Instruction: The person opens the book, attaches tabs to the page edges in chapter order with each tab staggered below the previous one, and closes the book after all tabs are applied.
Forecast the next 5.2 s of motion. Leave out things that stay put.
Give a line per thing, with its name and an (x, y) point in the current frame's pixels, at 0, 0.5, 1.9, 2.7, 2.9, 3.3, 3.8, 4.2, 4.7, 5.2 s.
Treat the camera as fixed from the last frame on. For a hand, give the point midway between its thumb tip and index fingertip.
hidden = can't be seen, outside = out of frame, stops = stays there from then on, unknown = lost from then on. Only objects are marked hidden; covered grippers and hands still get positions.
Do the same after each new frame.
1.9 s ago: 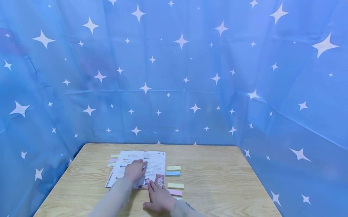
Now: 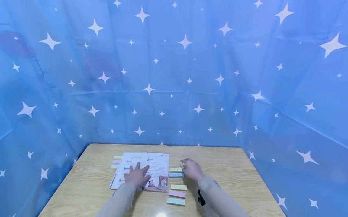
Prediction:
yellow sticky tab with writing: (176, 169) (177, 170) (180, 166) (169, 164) (169, 164) (172, 164) (179, 164) stops
yellow sticky note pad: (176, 170) (177, 170) (180, 167) (168, 166) (168, 166) (167, 169) (174, 192) (175, 207) stops
left hand: (153, 172) (153, 173) (161, 169) (168, 168) (168, 169) (166, 171) (172, 193) (172, 208) (173, 208) (178, 204)
right hand: (186, 166) (186, 170) (189, 168) (179, 166) (178, 166) (181, 165) (188, 166) (190, 168) stops

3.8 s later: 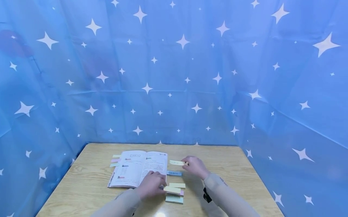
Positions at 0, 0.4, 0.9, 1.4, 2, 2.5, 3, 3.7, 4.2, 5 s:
yellow sticky tab with writing: (177, 163) (179, 164) (178, 165) (178, 165) (175, 167) (172, 169) (169, 172) stops
yellow sticky note pad: (172, 190) (174, 205) (174, 204) (175, 204) (179, 196) stops
green sticky note pad: (175, 199) (175, 199) (175, 199) (177, 199) (180, 191) stops
pink sticky note pad: (179, 193) (179, 193) (179, 193) (179, 193) (179, 186) stops
left hand: (171, 191) (171, 206) (171, 206) (177, 202) (181, 196) (170, 179) (166, 176) (167, 177) stops
right hand: (186, 165) (188, 166) (187, 167) (187, 168) (183, 170) (182, 172) (183, 175) (181, 176) (180, 176) (181, 173)

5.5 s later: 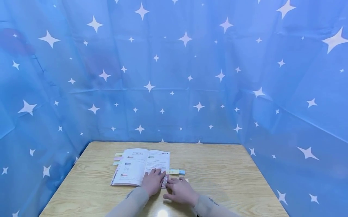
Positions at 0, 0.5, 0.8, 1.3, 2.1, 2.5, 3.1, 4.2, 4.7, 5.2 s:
right hand: (169, 191) (167, 195) (166, 195) (166, 194) (169, 195) (173, 191) (176, 192) (175, 196) (171, 194) (169, 195)

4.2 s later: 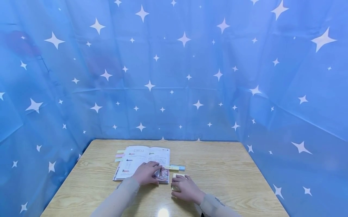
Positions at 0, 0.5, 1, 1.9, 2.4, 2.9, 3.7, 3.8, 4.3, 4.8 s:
yellow sticky tab with writing: (173, 168) (172, 162) (172, 163) (172, 165) (172, 165) (168, 157) (164, 155) (163, 155) (160, 153) (150, 150)
left hand: (165, 175) (164, 171) (163, 171) (160, 170) (162, 174) (166, 163) (163, 159) (163, 160) (160, 166) (153, 162)
right hand: (175, 190) (171, 189) (169, 190) (169, 190) (171, 186) (168, 178) (164, 177) (164, 177) (172, 183) (173, 183)

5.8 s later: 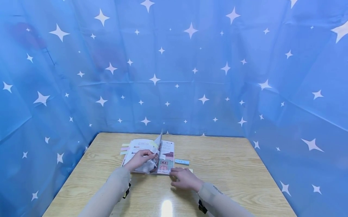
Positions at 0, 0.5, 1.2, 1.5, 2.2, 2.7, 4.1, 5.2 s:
yellow sticky tab with writing: (154, 145) (156, 145) (144, 142) (138, 143) hidden hidden hidden hidden
left hand: (157, 158) (159, 158) (148, 155) (142, 155) (132, 162) (128, 165) (128, 167) (131, 159)
right hand: (174, 180) (175, 180) (177, 172) (167, 175) (155, 180) (155, 181) (150, 180) (150, 180)

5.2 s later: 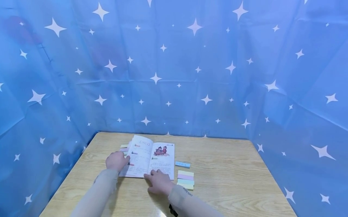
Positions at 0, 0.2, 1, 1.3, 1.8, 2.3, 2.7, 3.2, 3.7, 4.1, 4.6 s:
left hand: (130, 161) (134, 157) (153, 160) (152, 161) (153, 161) (153, 164) (152, 164) (147, 162) stops
right hand: (150, 183) (150, 184) (149, 184) (149, 184) (149, 184) (149, 188) (153, 186) (152, 180) (150, 173) (150, 166) (152, 158)

